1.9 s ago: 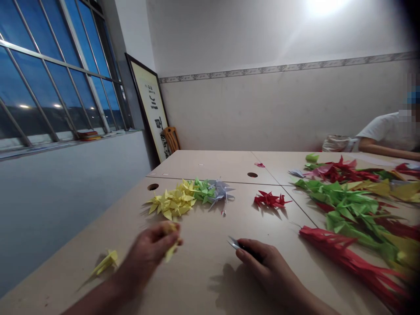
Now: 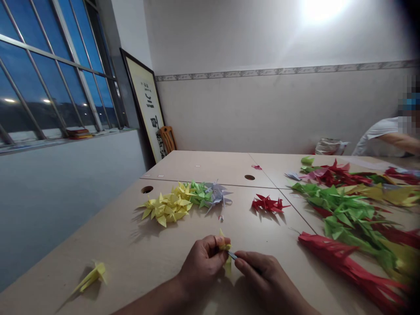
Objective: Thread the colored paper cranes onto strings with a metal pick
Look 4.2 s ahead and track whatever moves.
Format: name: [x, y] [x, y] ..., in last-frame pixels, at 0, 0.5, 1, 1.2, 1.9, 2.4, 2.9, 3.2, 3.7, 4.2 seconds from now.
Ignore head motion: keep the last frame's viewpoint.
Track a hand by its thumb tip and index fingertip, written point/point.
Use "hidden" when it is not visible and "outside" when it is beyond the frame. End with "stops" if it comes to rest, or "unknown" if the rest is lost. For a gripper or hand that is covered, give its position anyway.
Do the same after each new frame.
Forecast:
yellow paper crane: [224, 251] [184, 183] hidden hidden hidden hidden hidden hidden hidden hidden
yellow paper crane: [95, 274] [95, 274] [95, 274] [90, 280] [221, 256] [221, 260] [213, 232] [221, 239] [213, 233] [174, 189]
left hand: [234, 251]/[234, 246] [187, 186]/[190, 184] [90, 279]/[113, 246] [89, 290]/[109, 270] [221, 255]/[226, 236] [223, 260]/[228, 243] [214, 226]/[216, 231] [222, 234]/[223, 241] [212, 226]/[212, 229] [177, 191]/[178, 187]
right hand: [237, 259]/[233, 271] [238, 256]/[236, 267] [239, 261]/[235, 253] [239, 261]/[233, 255] [236, 260]/[235, 272] [236, 264]/[233, 275] [233, 262]/[232, 275] [233, 260]/[231, 273] [232, 264]/[230, 277] [231, 270]/[234, 282]

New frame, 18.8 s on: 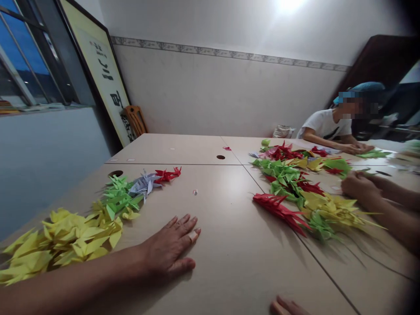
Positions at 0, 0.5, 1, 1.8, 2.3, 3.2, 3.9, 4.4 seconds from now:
metal pick tool with dark handle: hidden hidden [235, 252] [226, 202] [228, 200] [217, 205] [216, 208] [222, 208]

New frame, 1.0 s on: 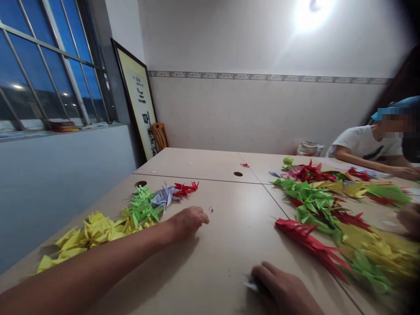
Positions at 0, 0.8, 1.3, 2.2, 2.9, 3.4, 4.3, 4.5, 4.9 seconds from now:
metal pick tool with dark handle: [256, 284] [245, 224] [247, 222] [235, 225] [235, 229] [241, 230] [258, 195] [264, 194] [256, 203]
red paper crane: hidden hidden hidden [224, 215] [223, 219] [223, 221] [247, 197] [254, 195] [255, 193]
left hand: [199, 226]/[208, 226] [195, 185]/[197, 185] [203, 182]/[204, 181] [229, 222]/[227, 216] [217, 225]/[223, 205] [220, 230]/[224, 207] [222, 226]/[224, 217] [222, 229]/[226, 221] [211, 206]/[216, 204]
right hand: [253, 273]/[248, 276] [237, 225]/[236, 221] [238, 220]/[238, 211] [235, 228]/[231, 235] [234, 232]/[228, 234] [234, 234]/[230, 228] [251, 195]/[250, 199] [254, 189]/[255, 191] [247, 203]/[247, 206]

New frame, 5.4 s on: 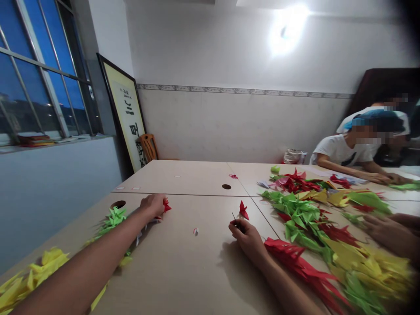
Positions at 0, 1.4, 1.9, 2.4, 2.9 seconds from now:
metal pick tool with dark handle: [238, 225] [220, 239] stops
red paper crane: hidden [205, 229] [204, 229] [202, 234] [206, 237]
left hand: [165, 207]/[167, 206] [209, 230]/[205, 226] [208, 229]/[202, 222] [204, 237]/[208, 218] [208, 239]/[209, 219]
right hand: [231, 223]/[231, 226] [217, 240]/[211, 238] [219, 237]/[213, 236] [218, 242]/[212, 237] [218, 242]/[213, 235]

